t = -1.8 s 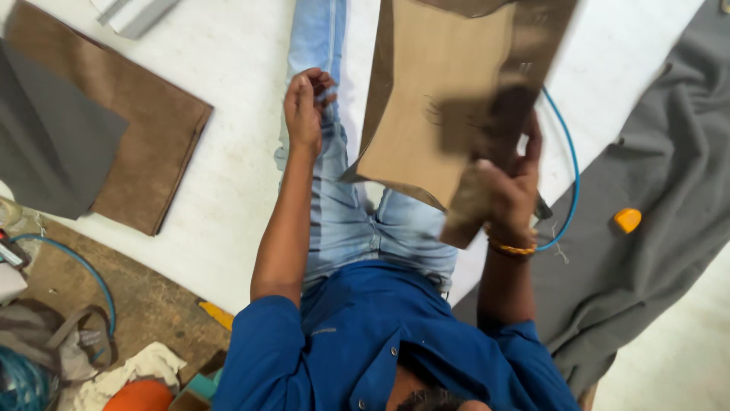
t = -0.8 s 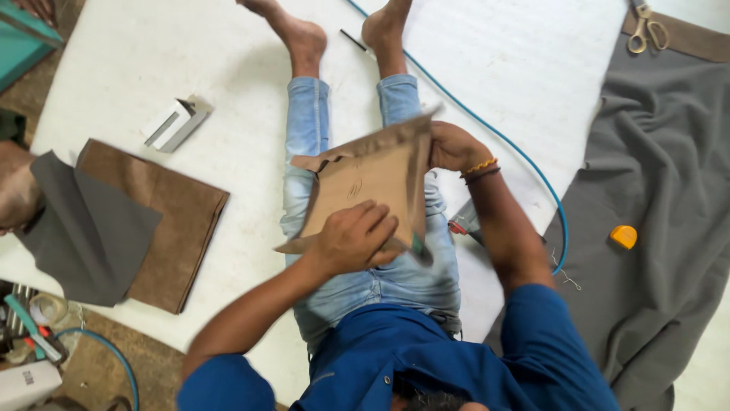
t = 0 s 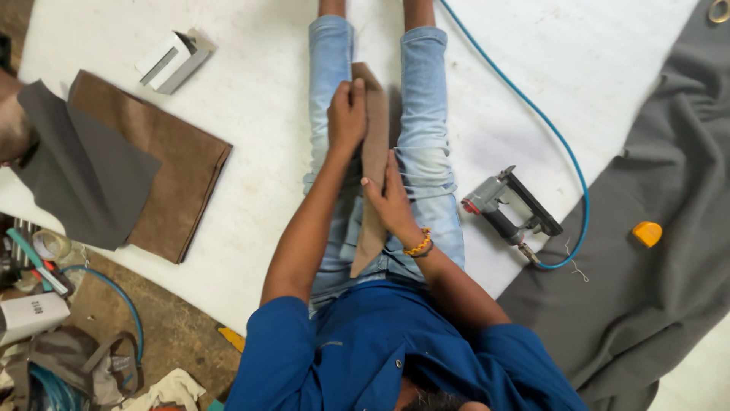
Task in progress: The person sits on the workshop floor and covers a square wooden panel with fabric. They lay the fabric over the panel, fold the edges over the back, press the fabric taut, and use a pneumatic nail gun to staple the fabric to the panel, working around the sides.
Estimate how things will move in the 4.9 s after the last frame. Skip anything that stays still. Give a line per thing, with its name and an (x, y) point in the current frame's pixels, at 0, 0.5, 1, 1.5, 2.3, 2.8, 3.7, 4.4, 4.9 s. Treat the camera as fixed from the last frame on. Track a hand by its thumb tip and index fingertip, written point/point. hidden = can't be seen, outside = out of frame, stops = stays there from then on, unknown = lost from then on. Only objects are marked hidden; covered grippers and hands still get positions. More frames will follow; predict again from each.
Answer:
wooden panel covered with brown fabric: (372, 166) (400, 161) (399, 165) (398, 169) (394, 181) (398, 169) (414, 169) (435, 172) (441, 170)
grey and red pneumatic staple gun: (508, 212) (508, 212) (508, 212) (508, 212) (508, 212) (508, 212) (505, 204) (400, 86) (380, 90)
left hand: (358, 82)/(356, 99) (388, 81)/(390, 101) (385, 89)/(393, 100) (382, 91)/(392, 101) (383, 91)/(390, 107) (382, 93)/(390, 106) (401, 89)/(404, 102) (436, 80)/(431, 86) (436, 85)/(430, 87)
right hand: (361, 186)/(390, 152) (384, 167)/(422, 114) (387, 171)/(410, 135) (413, 145)/(415, 121) (371, 137)/(398, 91) (387, 163)/(415, 125) (493, 226)/(513, 215) (455, 105)/(465, 83) (447, 104)/(453, 94)

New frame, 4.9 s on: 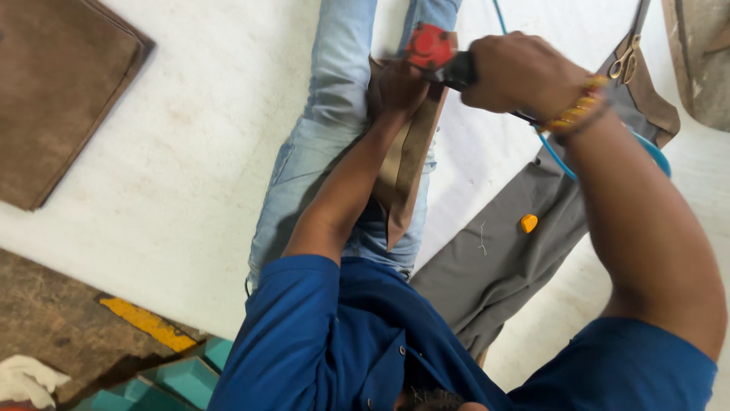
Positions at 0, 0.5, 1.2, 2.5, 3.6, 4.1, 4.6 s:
wooden panel covered with brown fabric: (411, 143) (409, 142) (381, 132) (391, 142) (403, 142) (401, 131) (385, 115)
grey and red pneumatic staple gun: (447, 59) (458, 79) (451, 192) (445, 194) (439, 124) (460, 142) (445, 194)
left hand: (433, 54)/(422, 52) (444, 55)/(423, 47) (388, 79)/(379, 97) (410, 95)/(400, 104) (431, 113)/(413, 103) (428, 89)/(413, 100) (393, 75)/(379, 81)
right hand: (480, 92)/(483, 81) (484, 117)/(498, 99) (439, 184)/(448, 175) (427, 201)/(438, 198) (457, 156)/(472, 141) (472, 171)/(490, 149) (422, 205)/(440, 193)

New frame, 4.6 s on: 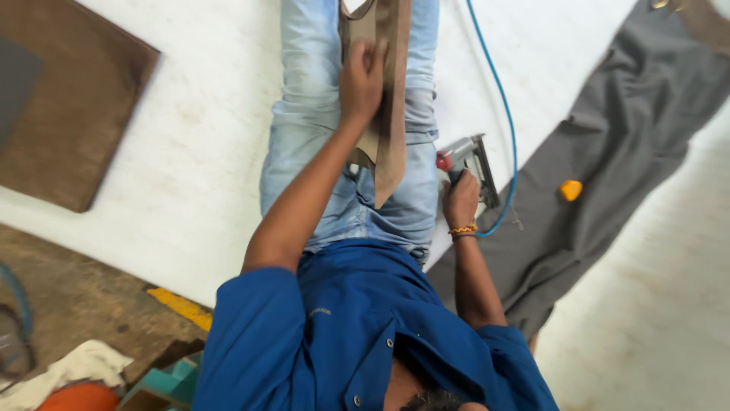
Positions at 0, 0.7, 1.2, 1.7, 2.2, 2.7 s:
wooden panel covered with brown fabric: (383, 86) (363, 100) (348, 103) (378, 115) (376, 106) (380, 107)
left hand: (383, 41)/(373, 51) (349, 137)/(344, 155) (319, 136)/(320, 148) (362, 133)/(358, 145) (367, 135)/(366, 139) (375, 132)/(375, 140)
right hand: (446, 181)/(463, 167) (377, 181)/(382, 146) (346, 179)/(374, 132) (351, 182)/(392, 136) (372, 180)/(412, 137) (378, 167)/(402, 132)

